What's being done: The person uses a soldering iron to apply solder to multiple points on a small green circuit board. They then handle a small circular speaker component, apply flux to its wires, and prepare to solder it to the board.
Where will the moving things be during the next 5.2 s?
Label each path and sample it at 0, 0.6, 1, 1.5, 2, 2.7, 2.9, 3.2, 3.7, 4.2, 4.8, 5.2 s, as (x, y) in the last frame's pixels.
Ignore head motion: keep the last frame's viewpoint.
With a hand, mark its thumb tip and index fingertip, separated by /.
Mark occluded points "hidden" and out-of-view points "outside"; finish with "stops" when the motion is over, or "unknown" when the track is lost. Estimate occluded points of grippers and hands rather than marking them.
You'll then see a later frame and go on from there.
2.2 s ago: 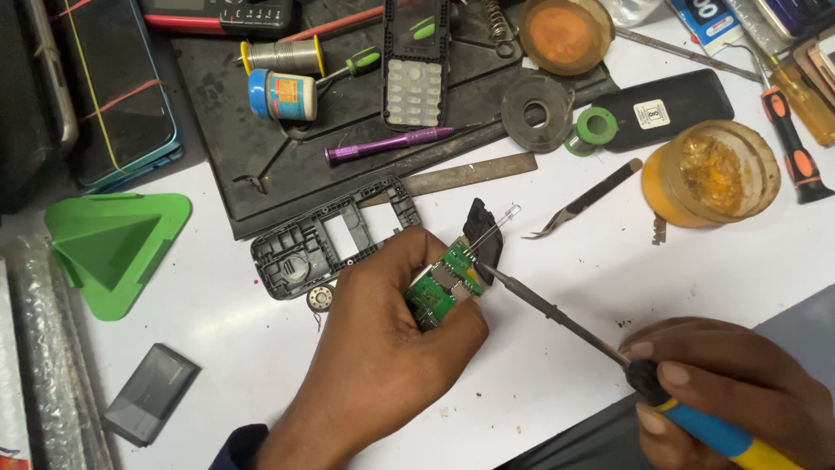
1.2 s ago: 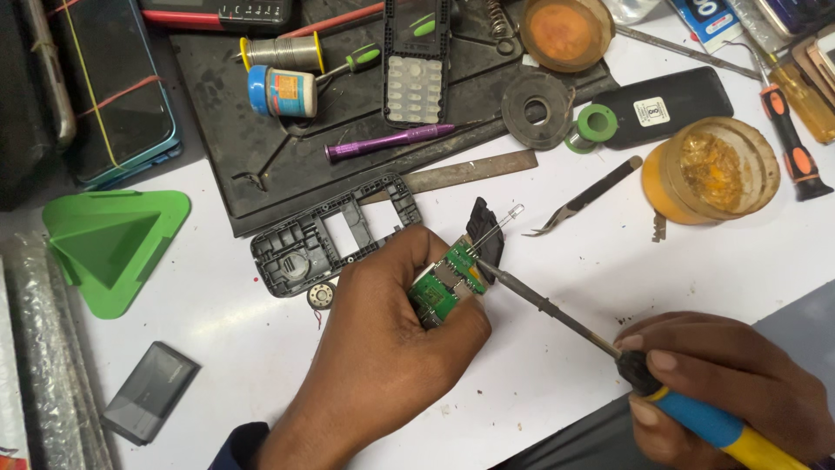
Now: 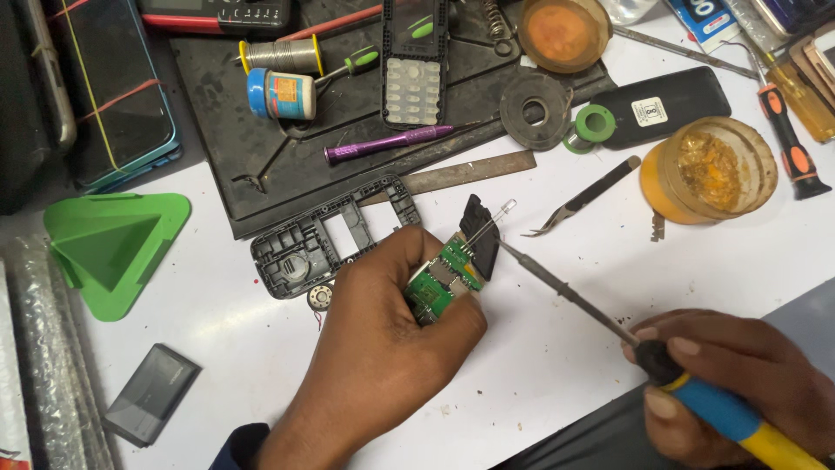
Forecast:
small green circuit board: (444, 275) (420, 239) (417, 229) (416, 230) (416, 234) (434, 244) (444, 256) stops
blue and yellow soldering iron: (668, 371) (641, 286) (609, 281) (611, 290) (710, 250) (696, 328) (665, 353) (656, 360) (649, 369) (649, 370) (656, 364) (671, 349)
left hand: (467, 307)/(455, 299) (453, 254)/(443, 238) (450, 240)/(442, 229) (448, 239)/(440, 231) (451, 242)/(441, 237) (469, 260)/(457, 250) (473, 273)/(459, 266) (473, 281)/(462, 274) (471, 288)/(461, 283) (470, 290)/(460, 282) (472, 289)/(459, 285) (470, 283)/(456, 276)
right hand: (640, 375)/(680, 328) (597, 282)/(625, 228) (570, 285)/(595, 227) (570, 290)/(594, 241) (766, 246)/(704, 249) (687, 335)/(728, 282) (647, 373)/(698, 320) (633, 384)/(682, 328) (622, 383)/(670, 332) (617, 371)/(673, 330) (622, 373)/(676, 332) (643, 353)/(701, 306)

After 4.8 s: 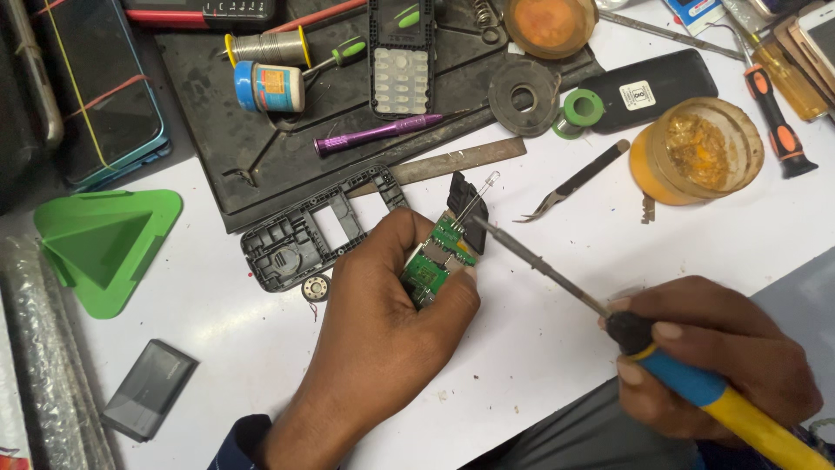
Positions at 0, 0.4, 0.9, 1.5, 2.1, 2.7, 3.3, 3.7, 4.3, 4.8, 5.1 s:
small green circuit board: (437, 256) (433, 251) (408, 238) (401, 237) (403, 236) (413, 236) (429, 247) (435, 251) stops
blue and yellow soldering iron: (650, 347) (664, 332) (590, 273) (596, 285) (683, 255) (694, 245) (662, 322) (652, 335) (646, 337) stops
left hand: (465, 279)/(452, 276) (463, 273)/(449, 267) (445, 250)/(431, 240) (439, 249)/(423, 243) (438, 249)/(424, 236) (450, 248)/(438, 238) (464, 263)/(450, 257) (470, 268)/(456, 265) (468, 272)/(454, 269) stops
right hand: (617, 357)/(668, 315) (636, 337)/(692, 288) (550, 273)/(586, 223) (553, 286)/(589, 241) (692, 264)/(688, 243) (751, 218)/(691, 247) (661, 338)/(688, 273) (644, 356)/(666, 295) stops

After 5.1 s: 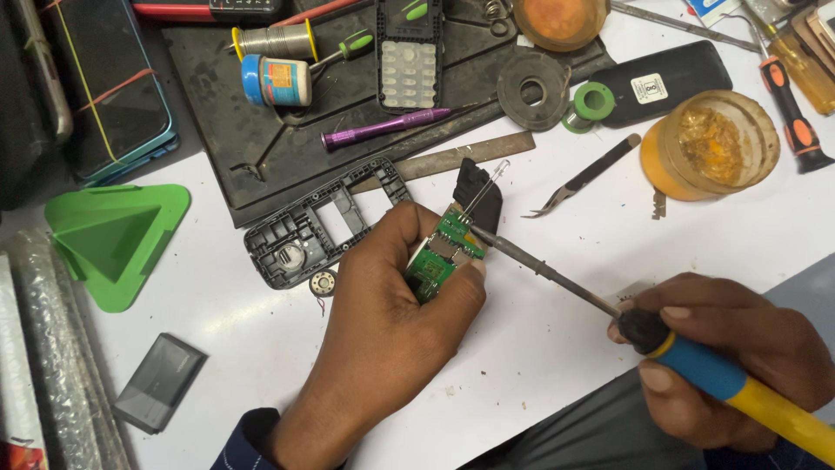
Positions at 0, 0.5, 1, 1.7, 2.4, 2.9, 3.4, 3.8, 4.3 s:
small green circuit board: (445, 248) (445, 247) (444, 247) (399, 230) (400, 228) (425, 235) (445, 246) stops
blue and yellow soldering iron: (656, 338) (661, 334) (677, 326) (586, 264) (677, 247) (704, 235) (681, 333) (660, 345) (654, 346)
left hand: (476, 270)/(460, 270) (477, 270)/(459, 273) (478, 270)/(461, 267) (436, 239)/(421, 235) (438, 239)/(423, 235) (465, 247)/(449, 243) (478, 266)/(462, 263) (479, 268)/(459, 271) (479, 270)/(459, 273)
right hand: (655, 349)/(681, 294) (656, 349)/(689, 292) (667, 338)/(691, 276) (548, 268)/(577, 221) (694, 252)/(682, 227) (765, 213)/(708, 256) (679, 348)/(715, 298) (659, 350)/(702, 305) (650, 358)/(689, 313)

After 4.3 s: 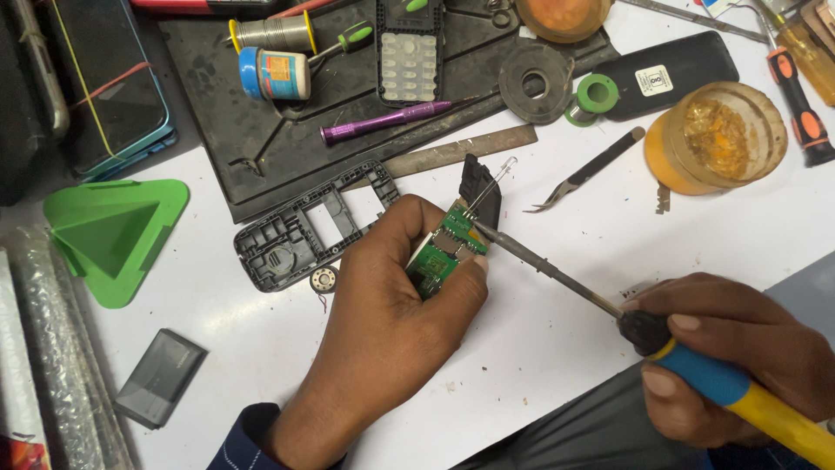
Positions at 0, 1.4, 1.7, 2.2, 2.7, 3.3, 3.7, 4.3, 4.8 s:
right hand: (652, 353)/(691, 308) (670, 343)/(705, 298) (663, 349)/(704, 304) (652, 353)/(693, 305) (655, 356)/(688, 307) (664, 354)/(703, 306) (646, 354)/(678, 302) (655, 360)/(687, 315) (692, 330)/(635, 318)

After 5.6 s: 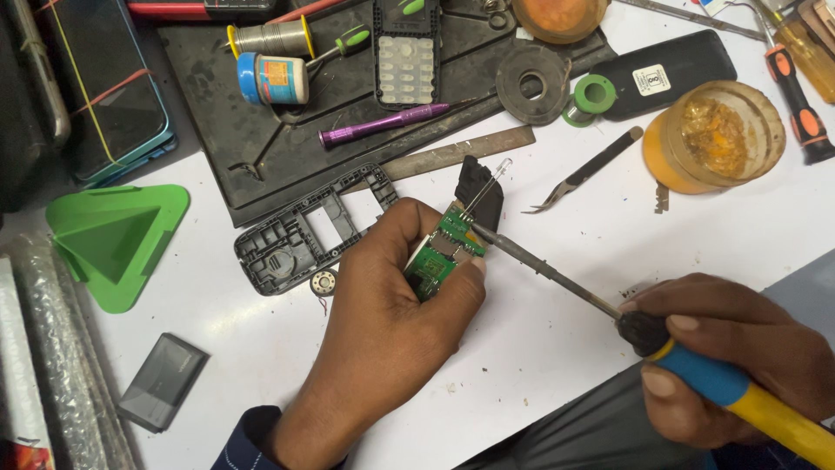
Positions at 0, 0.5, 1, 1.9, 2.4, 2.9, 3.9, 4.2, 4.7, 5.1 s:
small green circuit board: (445, 245) (445, 247) (439, 244) (445, 252) (452, 248) (456, 250) (451, 251) (450, 246) (412, 236) (415, 242)
blue and yellow soldering iron: (656, 341) (666, 334) (683, 320) (687, 331) (693, 332) (718, 327) (735, 312) (733, 313) (698, 334) (681, 343)
left hand: (478, 268)/(457, 269) (476, 267)/(456, 271) (474, 264)/(460, 258) (412, 224)/(448, 256) (427, 230)/(460, 248) (470, 271)/(485, 250) (448, 283)/(455, 242) (453, 254)/(429, 219) (425, 221)/(433, 219) (428, 225)/(437, 229)
right hand: (666, 354)/(688, 304) (673, 351)/(670, 306) (681, 334)/(704, 293) (691, 314)/(667, 305) (682, 353)/(680, 298) (725, 356)/(764, 298) (692, 349)/(764, 292) (700, 339)/(782, 283) (698, 311)/(676, 301) (696, 366)/(721, 313)

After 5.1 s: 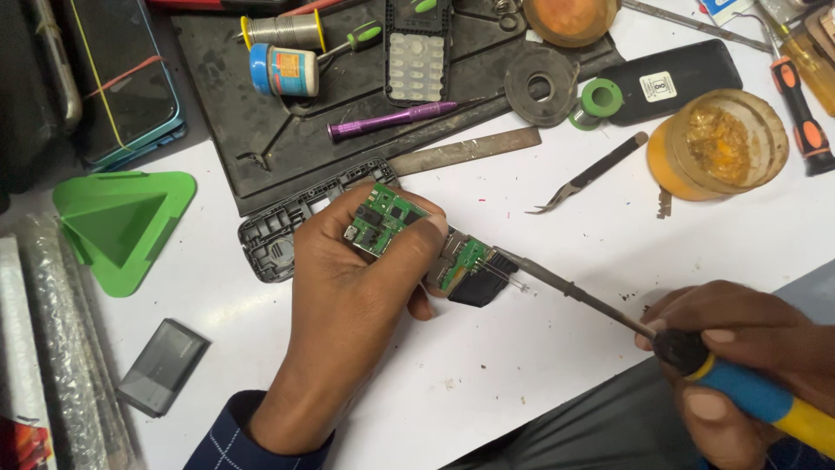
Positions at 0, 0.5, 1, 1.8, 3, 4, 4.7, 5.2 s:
right hand: (695, 375)/(722, 323) (679, 371)/(711, 329) (674, 374)/(700, 326) (679, 372)/(706, 331) (677, 370)/(708, 333) (685, 371)/(709, 331) (679, 374)/(707, 332) (675, 372)/(706, 332)

